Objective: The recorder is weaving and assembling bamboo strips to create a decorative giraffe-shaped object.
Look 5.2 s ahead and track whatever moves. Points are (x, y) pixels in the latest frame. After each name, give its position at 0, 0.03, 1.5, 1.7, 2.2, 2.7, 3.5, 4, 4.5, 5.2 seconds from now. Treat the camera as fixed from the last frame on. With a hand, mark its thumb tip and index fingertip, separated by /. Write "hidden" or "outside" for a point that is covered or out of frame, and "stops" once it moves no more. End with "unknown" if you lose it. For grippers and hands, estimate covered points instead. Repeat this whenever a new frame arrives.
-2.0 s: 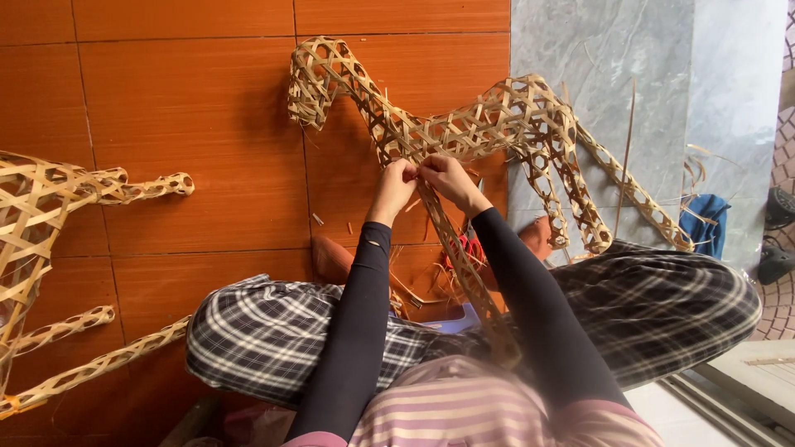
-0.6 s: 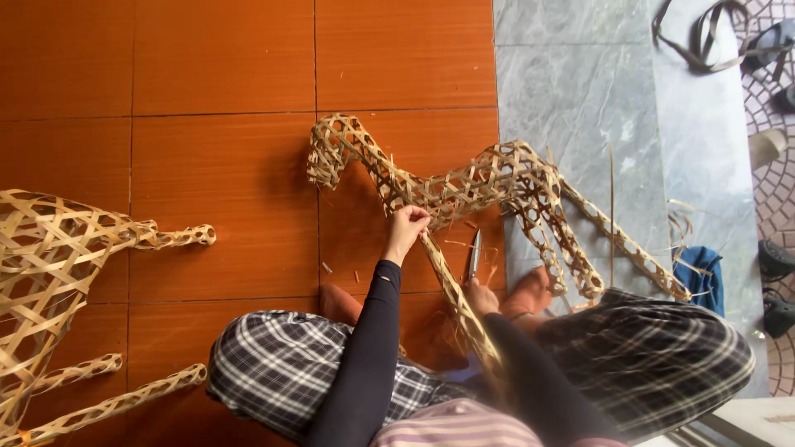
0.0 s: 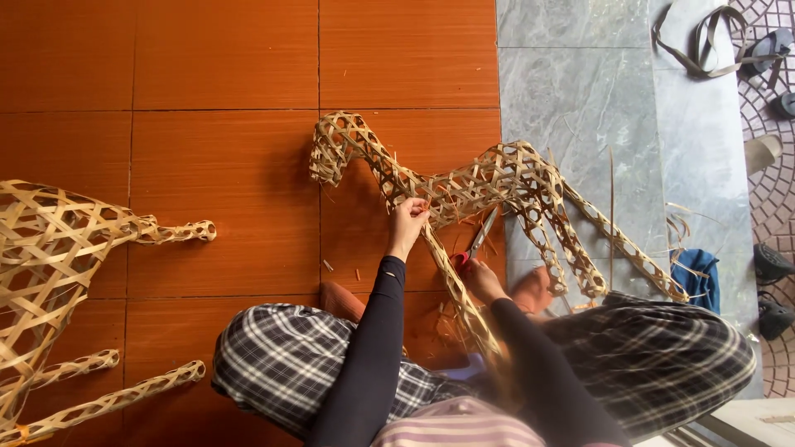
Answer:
woven bamboo giraffe frame: (457, 191) (459, 190) (467, 174) (467, 172) (465, 186) (454, 191) (458, 186) (441, 89) (433, 125) (439, 144)
red-handled scissors: (473, 246) (474, 245) (474, 236) (478, 237) (465, 246) (449, 269) stops
left hand: (429, 210)/(427, 200) (429, 210)/(427, 201) (429, 193)/(428, 194) (429, 192)/(427, 193) (440, 202)/(439, 202) (462, 238)/(466, 235) (404, 180)/(390, 171) (370, 118)/(368, 110) (391, 165)/(380, 158) (395, 160)/(382, 137)
right hand: (462, 267)/(465, 263) (460, 265)/(466, 262) (468, 255)/(486, 242) (472, 256)/(488, 240) (455, 259)/(471, 254) (464, 251)/(468, 244) (456, 256)/(461, 252) (459, 253)/(456, 238) (421, 222)/(418, 217) (391, 219)/(385, 207)

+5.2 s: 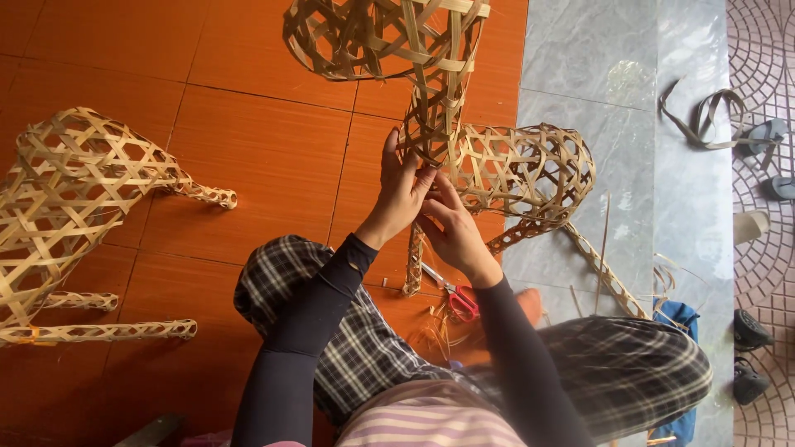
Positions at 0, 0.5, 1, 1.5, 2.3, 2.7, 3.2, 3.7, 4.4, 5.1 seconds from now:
woven bamboo giraffe frame: (478, 161) (469, 155) (467, 147) (471, 156) (482, 177) (465, 155) (450, 131) (452, 131) (462, 134) (466, 126)
left hand: (435, 167)/(427, 145) (444, 172)/(442, 145) (446, 178)/(447, 154) (450, 183)/(453, 166) (463, 199)/(463, 186) (430, 152)/(423, 147) (411, 132)/(404, 125) (424, 144)/(414, 139) (430, 151)/(417, 148) (429, 126)/(412, 134)
right hand: (419, 220)/(417, 207) (489, 162)/(491, 151) (476, 152)/(485, 146) (474, 147)/(489, 130) (491, 159)/(496, 156) (496, 176)/(488, 170) (407, 222)/(411, 192) (401, 215)/(408, 195) (411, 215)/(413, 201) (415, 203)/(426, 201)

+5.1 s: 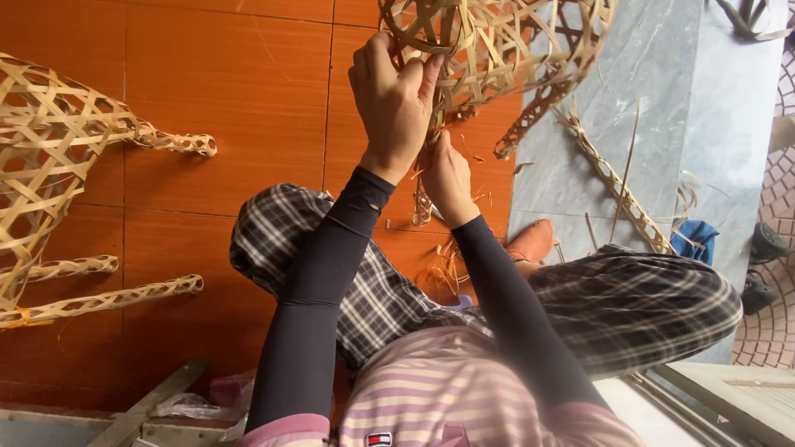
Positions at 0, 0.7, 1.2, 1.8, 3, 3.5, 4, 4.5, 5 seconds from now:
woven bamboo giraffe frame: (482, 52) (479, 35) (483, 63) (491, 80) (513, 72) (518, 70) (513, 68) (515, 80) (513, 83)
orange tying string: hidden hidden hidden (512, 253) (498, 116) hidden hidden hidden hidden
left hand: (440, 56)/(418, 67) (449, 79)/(436, 70) (441, 81)/(429, 75) (446, 89)/(436, 84) (470, 110)/(461, 101) (470, 115)/(463, 99) (464, 118)/(463, 103) (451, 75)/(453, 62) (454, 89)/(455, 77)
right hand: (420, 149)/(432, 146) (454, 126)/(472, 76) (427, 143)/(445, 80) (457, 377)/(463, 357) (509, 107)/(511, 108) (484, 92)/(487, 86) (474, 98)/(465, 83) (475, 103)/(463, 89) (466, 104)/(457, 86)

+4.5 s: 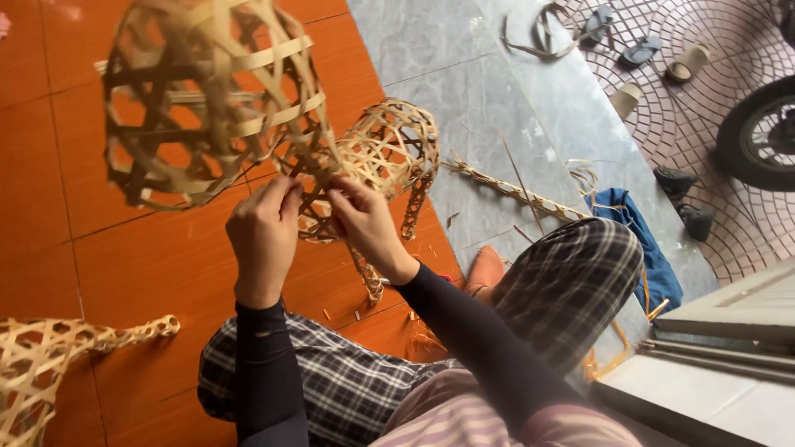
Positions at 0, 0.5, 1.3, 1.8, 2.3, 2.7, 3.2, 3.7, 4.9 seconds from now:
woven bamboo giraffe frame: (348, 161) (348, 164) (332, 169) (326, 173) (343, 172) (323, 169) (323, 168) (317, 174) (312, 175)
orange tying string: hidden hidden hidden hidden (340, 373) (315, 221) (313, 212) (313, 287) (312, 218)
left hand: (296, 185)/(292, 176) (305, 192)/(300, 185) (321, 214)/(316, 213) (316, 220)/(310, 216) (318, 226)/(305, 225) (320, 214)/(311, 211) (315, 214)/(311, 214) (326, 226)/(320, 229) (318, 213)/(311, 205)
right hand: (332, 190)/(320, 184) (326, 195)/(314, 185) (329, 218)/(325, 187) (321, 232)/(299, 193) (326, 234)/(314, 222) (321, 214)/(299, 190) (327, 212)/(324, 204) (353, 194)/(354, 196) (326, 226)/(325, 224)

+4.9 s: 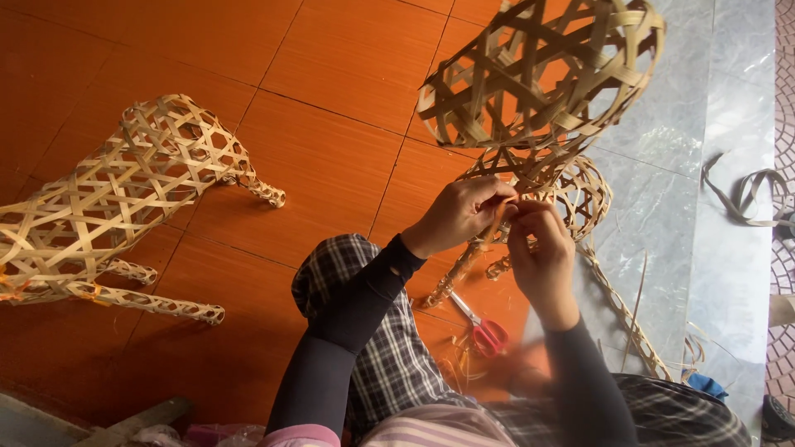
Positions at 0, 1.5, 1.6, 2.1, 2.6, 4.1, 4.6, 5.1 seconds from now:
woven bamboo giraffe frame: (540, 176) (536, 180) (534, 177) (532, 177) (532, 177) (504, 163) (514, 171) (512, 174)
red-handled scissors: (478, 325) (478, 325) (478, 325) (478, 325) (478, 325) (467, 316) (506, 258) (485, 217)
orange tying string: (507, 206) (539, 204) (517, 199) (508, 195) (520, 185) (448, 152) (455, 162) hidden
left hand: (512, 206)/(515, 196) (506, 205)/(512, 181) (502, 202)/(507, 178) (499, 206)/(503, 191) (496, 202)/(496, 199) (447, 160)/(443, 162) (456, 167)/(456, 173) (452, 171)/(456, 172)
right hand: (515, 221)/(516, 219) (521, 207)/(522, 200) (518, 206)/(516, 198) (517, 207)/(513, 197) (543, 195)/(555, 192) (461, 317)/(462, 326) (518, 281)/(493, 274) (495, 229)/(475, 233)

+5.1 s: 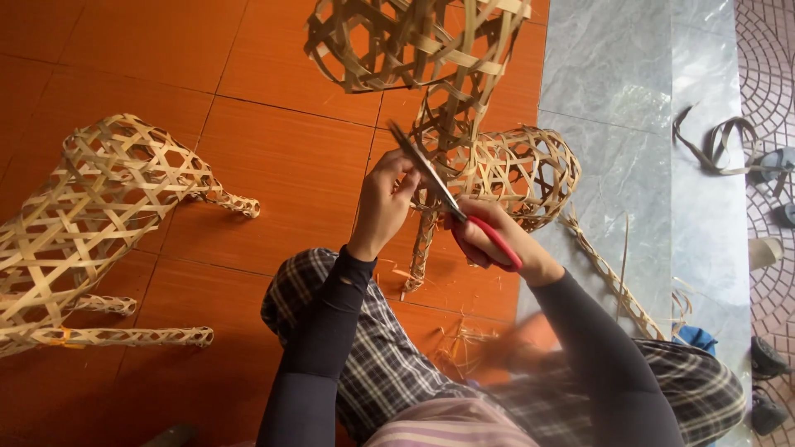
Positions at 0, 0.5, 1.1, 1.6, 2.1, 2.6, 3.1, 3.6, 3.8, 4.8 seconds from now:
woven bamboo giraffe frame: (478, 164) (485, 152) (483, 157) (482, 159) (460, 139) (436, 131) (441, 112) (482, 130) (468, 143) (552, 195)
red-handled scissors: (457, 211) (428, 167) (433, 196) (493, 202) (472, 269) (455, 288) stops
woven bamboo leg tube: (611, 276) (611, 276) (611, 276) (611, 276) (611, 276) (611, 299) (618, 161) (426, 244) (408, 239) (394, 252)
left hand: (418, 169)/(423, 169) (419, 180)/(429, 166) (427, 178)/(428, 175) (439, 197)/(441, 189) (402, 160)/(397, 155) (377, 147)/(379, 136) (382, 142)/(380, 125) (474, 210)/(466, 183) (458, 193)/(450, 192) (458, 250)/(470, 211)
right hand: (465, 224)/(449, 229) (446, 190)/(415, 194) (445, 219)/(424, 214) (469, 233)/(473, 202) (487, 268)/(491, 272) (598, 276)/(614, 263) (608, 186)/(631, 177) (430, 270)/(437, 237) (464, 236)/(473, 219) (559, 241)/(555, 233)

